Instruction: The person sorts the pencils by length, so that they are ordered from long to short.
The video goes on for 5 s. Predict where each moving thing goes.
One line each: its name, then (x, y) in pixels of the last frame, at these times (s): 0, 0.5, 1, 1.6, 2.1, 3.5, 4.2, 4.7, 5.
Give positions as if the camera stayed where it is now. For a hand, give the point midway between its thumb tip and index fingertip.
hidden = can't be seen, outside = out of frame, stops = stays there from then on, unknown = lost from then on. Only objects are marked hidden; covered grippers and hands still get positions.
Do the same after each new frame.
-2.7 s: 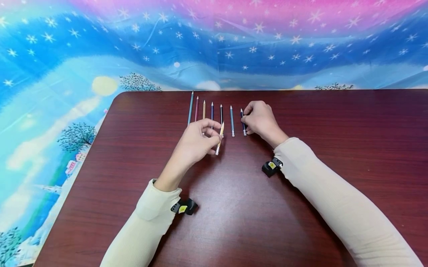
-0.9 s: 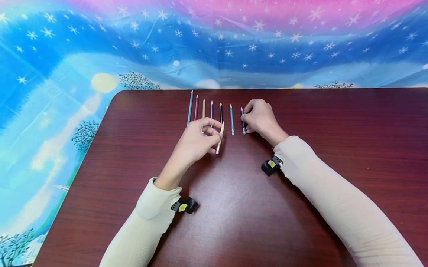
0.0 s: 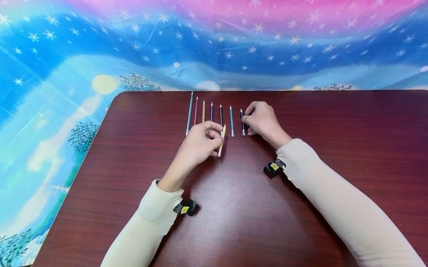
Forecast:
short yellow pencil: (222, 140) (227, 136) (235, 133) (244, 124) (254, 121) stops
left hand: (224, 135) (228, 133) (237, 128) (246, 121) (256, 117) (258, 123) (263, 124) (259, 122) (259, 121)
right hand: (247, 118) (257, 118) (269, 122) (279, 124) (289, 126) (295, 130) (299, 129) stops

